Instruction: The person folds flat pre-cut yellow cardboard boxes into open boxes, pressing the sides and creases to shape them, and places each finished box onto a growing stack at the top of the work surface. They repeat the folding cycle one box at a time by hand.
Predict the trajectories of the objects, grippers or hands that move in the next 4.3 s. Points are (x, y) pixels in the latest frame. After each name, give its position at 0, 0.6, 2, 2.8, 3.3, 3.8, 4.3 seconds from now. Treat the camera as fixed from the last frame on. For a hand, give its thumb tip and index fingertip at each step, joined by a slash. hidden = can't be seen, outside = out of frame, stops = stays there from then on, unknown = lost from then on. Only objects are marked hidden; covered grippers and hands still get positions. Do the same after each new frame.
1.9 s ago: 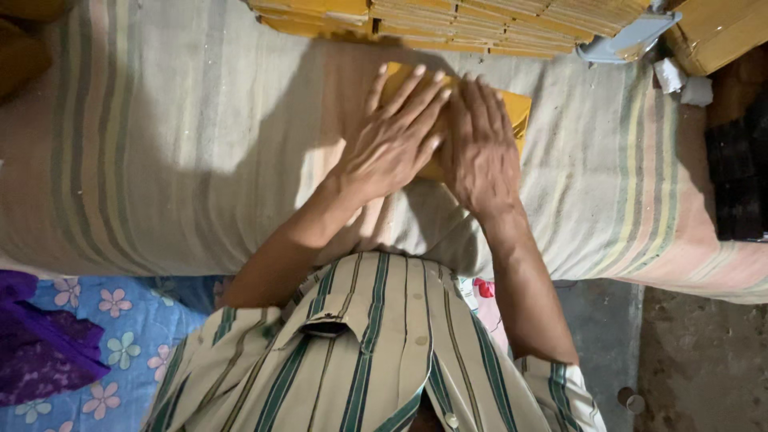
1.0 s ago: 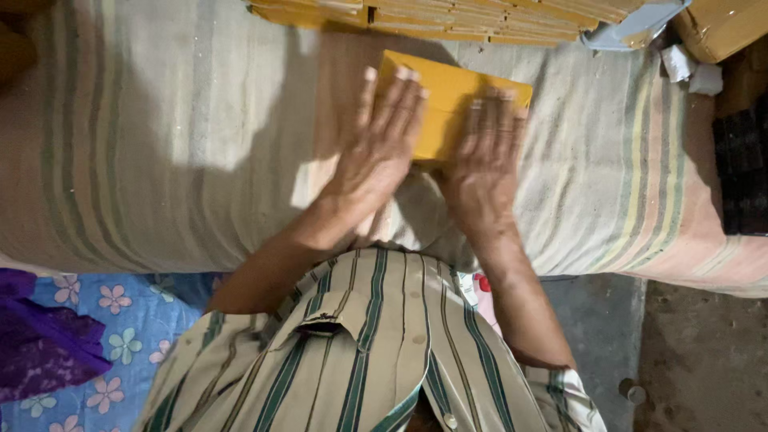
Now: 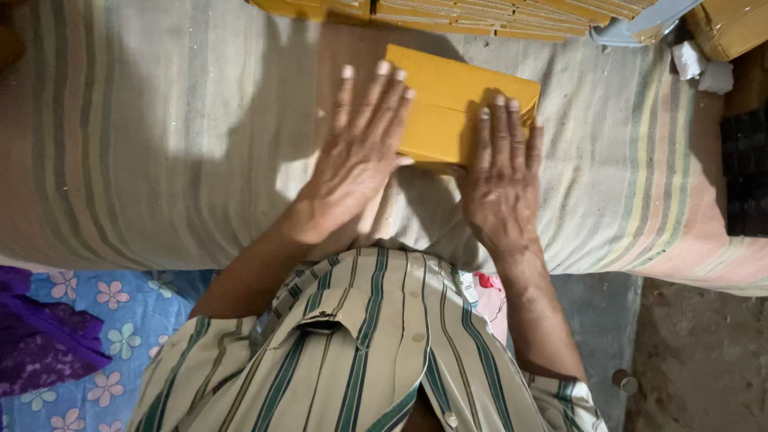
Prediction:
left hand: (406, 150)/(405, 84) (416, 133)/(442, 95) (422, 94)/(411, 45) (438, 53)/(427, 55) (441, 48)/(432, 46) (441, 164)/(446, 83) (411, 175)/(431, 81)
right hand: (446, 166)/(483, 108) (444, 154)/(462, 104) (483, 116)/(522, 73) (459, 70)/(474, 75) (493, 77)/(504, 76) (449, 126)/(506, 74) (423, 171)/(485, 86)

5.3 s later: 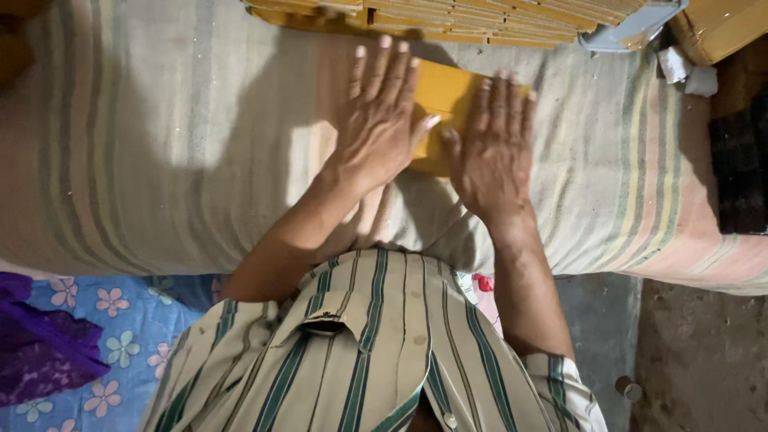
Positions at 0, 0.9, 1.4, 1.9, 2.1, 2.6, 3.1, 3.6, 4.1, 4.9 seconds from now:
left hand: (435, 111)/(411, 52) (418, 60)/(408, 47) (444, 66)/(422, 25) (447, 71)/(432, 17) (399, 65)/(377, 15) (406, 62)/(393, 33) (426, 55)/(409, 78) (409, 63)/(388, 25) (406, 70)/(386, 26) (427, 95)/(403, 48)
right hand: (446, 119)/(488, 76) (460, 88)/(481, 60) (462, 80)/(487, 48) (456, 81)/(487, 43) (506, 94)/(539, 62) (502, 86)/(526, 59) (508, 62)/(515, 84) (499, 88)/(529, 54) (499, 98)/(540, 57) (473, 107)/(536, 62)

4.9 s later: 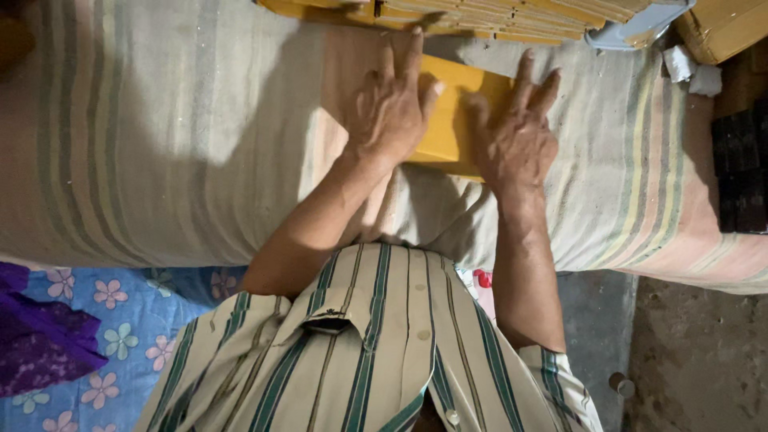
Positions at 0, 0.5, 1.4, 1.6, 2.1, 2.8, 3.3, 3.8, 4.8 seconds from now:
left hand: (431, 90)/(408, 42) (412, 80)/(385, 28) (427, 79)/(396, 22) (461, 95)/(406, 27) (433, 77)/(409, 22) (449, 91)/(407, 27) (423, 81)/(407, 28) (452, 93)/(409, 31) (444, 88)/(410, 31)
right hand: (478, 102)/(542, 59) (512, 112)/(567, 79) (516, 101)/(573, 65) (482, 100)/(564, 62) (506, 98)/(567, 64) (487, 105)/(557, 69) (502, 99)/(560, 67) (491, 102)/(551, 69) (482, 104)/(552, 67)

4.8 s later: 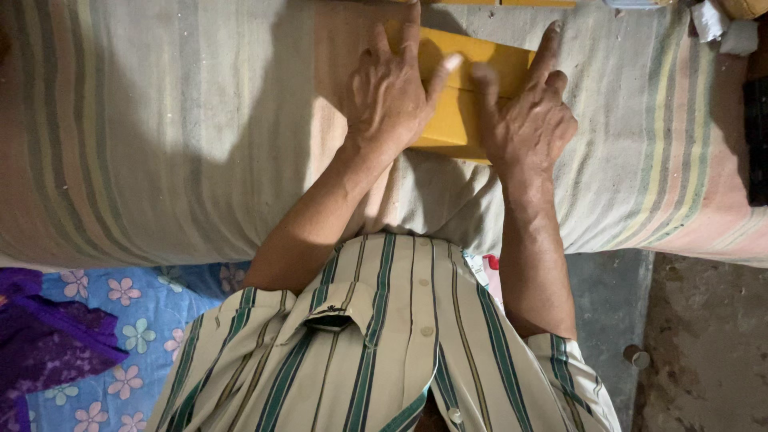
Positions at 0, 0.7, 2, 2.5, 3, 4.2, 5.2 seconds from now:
yellow cardboard box: (458, 90) (458, 90) (460, 90) (474, 29) (449, 101) (456, 101) (444, 116)
left hand: (447, 62)/(409, 1) (431, 51)/outside (411, 65)/(394, 81) (407, 82)/outside (388, 169)/(400, 121) (404, 93)/(384, 44) (393, 95)/(388, 63)
right hand: (489, 78)/(565, 32) (498, 68)/(564, 28) (520, 76)/(515, 92) (504, 106)/(537, 54) (536, 176)/(531, 115) (548, 110)/(539, 72) (547, 105)/(522, 94)

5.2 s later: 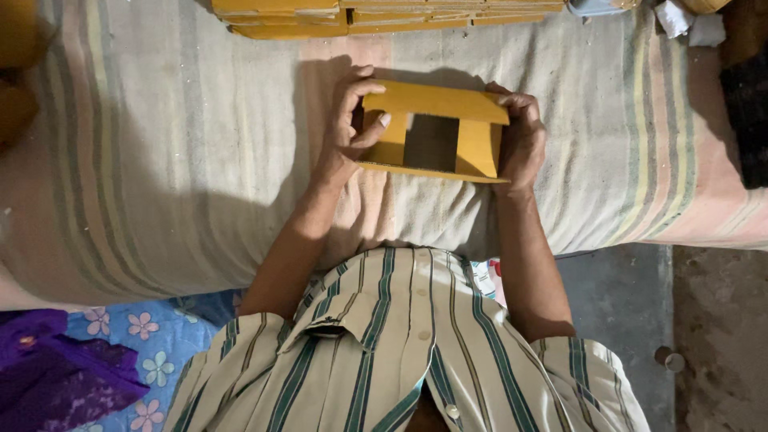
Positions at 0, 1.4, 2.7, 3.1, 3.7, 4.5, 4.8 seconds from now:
left hand: (384, 117)/(376, 89) (366, 109)/(379, 94) (331, 121)/(347, 69) (435, 124)/(417, 80) (419, 101)/(407, 64) (390, 91)/(370, 52) (420, 91)/(402, 50)
right hand: (531, 111)/(505, 103) (495, 132)/(471, 116) (370, 114)/(399, 65) (455, 110)/(490, 75) (431, 99)/(460, 63) (474, 91)/(499, 59) (430, 92)/(460, 53)

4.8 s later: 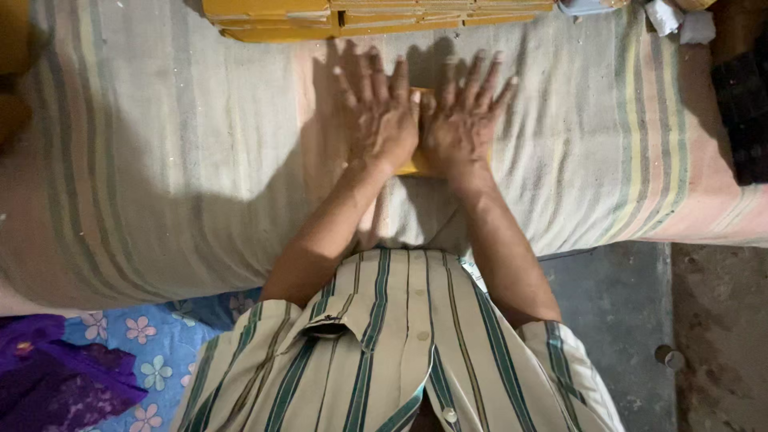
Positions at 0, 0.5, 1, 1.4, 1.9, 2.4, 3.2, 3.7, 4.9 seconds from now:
left hand: (414, 92)/(396, 51) (421, 102)/(408, 59) (410, 154)/(405, 111) (399, 177)/(378, 120) (388, 178)/(381, 119) (381, 165)/(385, 115) (405, 125)/(386, 115) (396, 74)/(398, 73) (413, 78)/(403, 81)
right hand: (423, 93)/(453, 54) (425, 102)/(449, 63) (414, 168)/(430, 115) (428, 176)/(462, 126) (445, 173)/(474, 121) (442, 175)/(466, 122) (446, 146)/(456, 120) (419, 83)/(426, 80) (437, 85)/(443, 75)

